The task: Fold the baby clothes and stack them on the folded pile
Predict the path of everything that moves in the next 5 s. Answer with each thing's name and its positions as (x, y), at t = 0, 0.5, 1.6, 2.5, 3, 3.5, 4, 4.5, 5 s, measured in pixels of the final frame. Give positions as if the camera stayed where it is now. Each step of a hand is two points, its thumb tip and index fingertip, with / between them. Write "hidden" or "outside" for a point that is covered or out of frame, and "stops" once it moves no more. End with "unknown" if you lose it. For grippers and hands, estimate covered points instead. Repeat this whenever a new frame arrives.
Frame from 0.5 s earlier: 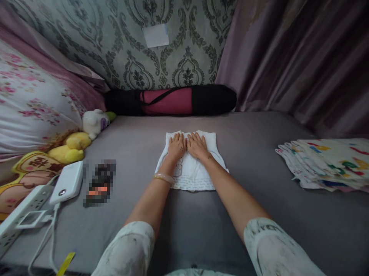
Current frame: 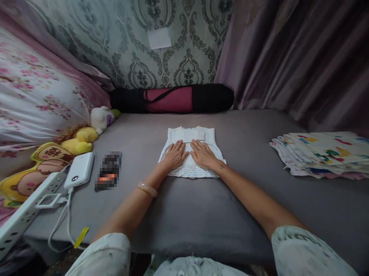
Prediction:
white baby shirt with bear print: (191, 152) (191, 152) (191, 152) (192, 153) (191, 144) (193, 138) stops
left hand: (188, 153)/(185, 144) (189, 163)/(187, 152) (171, 161)/(167, 150) (160, 167)/(167, 162) (166, 147)/(168, 147) (169, 133)/(172, 134) (169, 131)/(169, 135) (167, 131)/(167, 134) (186, 130)/(185, 125)
right hand: (192, 153)/(191, 144) (192, 163)/(189, 152) (215, 155)/(214, 145) (225, 168)/(217, 164) (217, 145)/(213, 144) (213, 131)/(210, 129) (215, 131)/(214, 133) (215, 130)/(218, 131) (202, 127)/(202, 121)

